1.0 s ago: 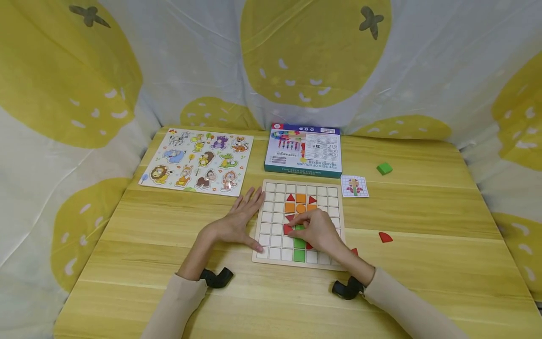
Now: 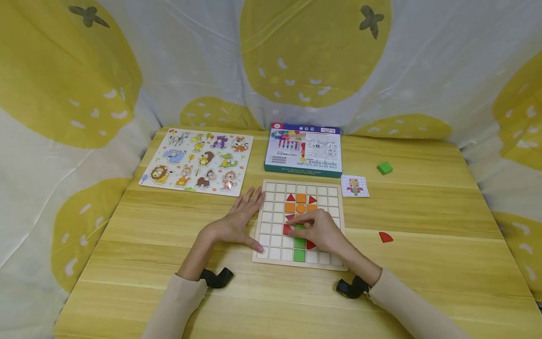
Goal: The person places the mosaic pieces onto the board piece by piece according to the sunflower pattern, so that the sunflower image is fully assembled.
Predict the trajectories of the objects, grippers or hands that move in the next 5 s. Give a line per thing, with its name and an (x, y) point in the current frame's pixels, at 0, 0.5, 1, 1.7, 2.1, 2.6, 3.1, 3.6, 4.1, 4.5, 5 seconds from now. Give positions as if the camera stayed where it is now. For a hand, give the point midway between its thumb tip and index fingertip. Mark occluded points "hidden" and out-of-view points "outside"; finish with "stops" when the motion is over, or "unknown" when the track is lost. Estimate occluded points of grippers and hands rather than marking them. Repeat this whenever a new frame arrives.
red quarter-circle mosaic piece: (385, 237) (385, 237) (376, 234) (375, 230) (371, 225) (368, 224) (347, 218) (283, 229) (278, 230) stops
right hand: (284, 229) (361, 226) (371, 235) (369, 233) (367, 229) (366, 227) (342, 220) (279, 231) (271, 232) stops

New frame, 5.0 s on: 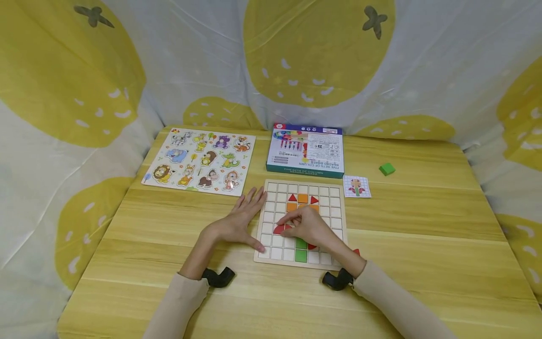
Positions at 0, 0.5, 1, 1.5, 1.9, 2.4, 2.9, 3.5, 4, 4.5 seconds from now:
red quarter-circle mosaic piece: (357, 252) (357, 252) (357, 252) (354, 254) (357, 238) (359, 229) (354, 228) (337, 224) (292, 242) (290, 242)
right hand: (273, 231) (298, 221) (352, 250) (351, 252) (355, 238) (353, 228) (351, 230) (334, 228) (288, 246) (283, 246)

